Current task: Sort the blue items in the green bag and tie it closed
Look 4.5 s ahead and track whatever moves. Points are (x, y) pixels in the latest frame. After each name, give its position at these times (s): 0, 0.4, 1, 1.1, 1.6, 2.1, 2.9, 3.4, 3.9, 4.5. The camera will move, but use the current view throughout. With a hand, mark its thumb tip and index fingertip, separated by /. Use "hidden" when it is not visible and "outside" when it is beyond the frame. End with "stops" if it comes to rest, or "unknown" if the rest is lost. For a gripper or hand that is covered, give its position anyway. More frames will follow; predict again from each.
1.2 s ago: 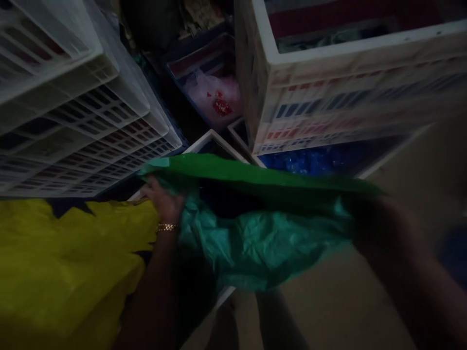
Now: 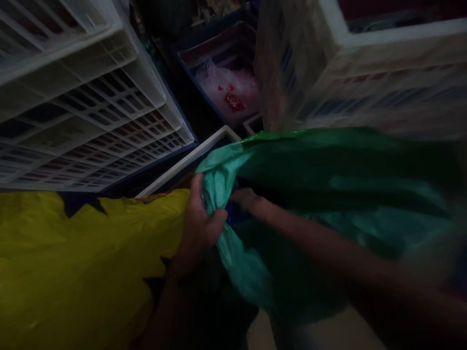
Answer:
large green woven bag: (306, 219) (306, 237) (305, 266) (324, 276) (362, 316) stops
handful of blue plastic pieces: hidden hidden (244, 222) (248, 225) (321, 267) (320, 258) (309, 276) (323, 283) (344, 286) (316, 260)

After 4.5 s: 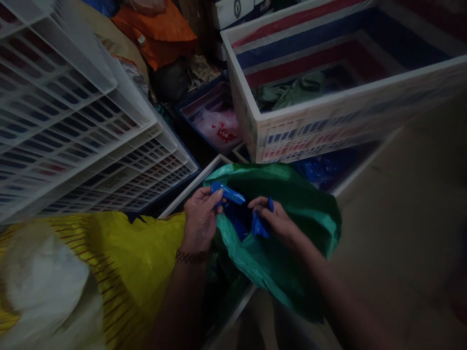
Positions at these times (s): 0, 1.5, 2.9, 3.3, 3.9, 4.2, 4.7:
tied dark green sack: hidden (195, 301) hidden hidden (227, 311) (222, 312) (226, 304)
left hand: (227, 191)/(217, 192) (246, 301)/(242, 271) unknown
right hand: (253, 208)/(250, 208) (251, 250)/(252, 231) unknown

